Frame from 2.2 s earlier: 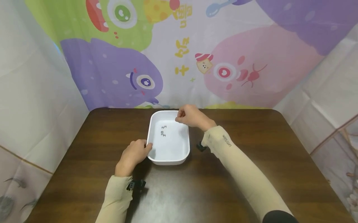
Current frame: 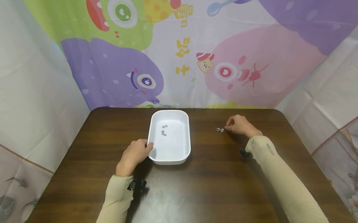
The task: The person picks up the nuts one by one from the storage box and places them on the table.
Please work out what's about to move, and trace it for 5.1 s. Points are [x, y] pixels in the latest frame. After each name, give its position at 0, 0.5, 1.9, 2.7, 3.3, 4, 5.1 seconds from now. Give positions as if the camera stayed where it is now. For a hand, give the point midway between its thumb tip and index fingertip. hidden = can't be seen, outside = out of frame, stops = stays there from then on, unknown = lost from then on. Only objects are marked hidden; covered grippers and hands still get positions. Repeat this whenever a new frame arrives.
right hand: [222, 127] [222, 130] [222, 130] [223, 130] [218, 117] [203, 111] [177, 111]

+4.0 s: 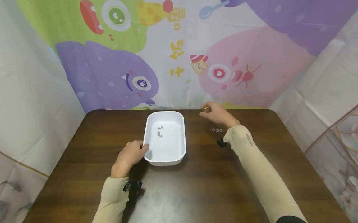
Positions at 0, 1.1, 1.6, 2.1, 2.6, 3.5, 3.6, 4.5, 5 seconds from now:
right hand: [198, 112] [172, 112] [162, 115] [162, 121] [162, 124] [162, 127] [162, 127] [160, 129] [161, 122]

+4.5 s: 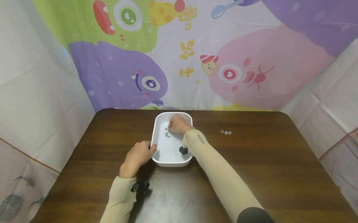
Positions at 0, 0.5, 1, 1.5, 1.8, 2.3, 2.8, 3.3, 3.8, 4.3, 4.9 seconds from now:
small silver hex nut: [169, 130] [169, 124] [178, 118] [201, 118] [215, 122] [227, 128] [233, 133] stops
right hand: [168, 129] [169, 122] [177, 117] [199, 118] [211, 120] [224, 126] [229, 132] [229, 132] [230, 125] [218, 112] [198, 110]

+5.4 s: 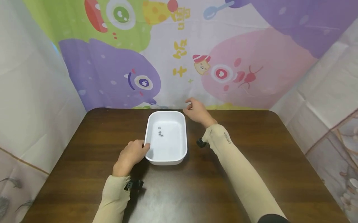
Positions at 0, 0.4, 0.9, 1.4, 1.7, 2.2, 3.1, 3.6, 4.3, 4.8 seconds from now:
small silver hex nut: [162, 135] [162, 135] [162, 135] [163, 135] [162, 135] [163, 136] [168, 126] [174, 122] [193, 117] [212, 119]
right hand: [183, 106] [172, 109] [164, 121] [163, 132] [162, 135] [164, 134] [168, 123] [173, 120] [191, 118] [209, 119]

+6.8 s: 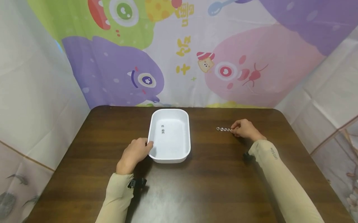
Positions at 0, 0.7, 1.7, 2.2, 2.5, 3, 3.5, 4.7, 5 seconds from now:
right hand: [227, 130] [227, 130] [216, 114] [196, 111] [185, 111] [172, 114] [168, 115] [164, 123] [163, 125]

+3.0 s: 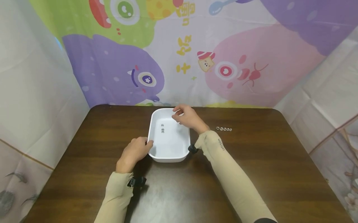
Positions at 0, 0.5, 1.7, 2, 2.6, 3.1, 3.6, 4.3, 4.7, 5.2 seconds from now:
small silver hex nut: [162, 125] [162, 125] [162, 125] [162, 125] [163, 126] [165, 127] [165, 128] [164, 123] [169, 117] [184, 109]
right hand: [172, 113] [168, 114] [164, 122] [163, 124] [163, 125] [165, 126] [165, 126] [164, 121] [170, 115] [182, 107]

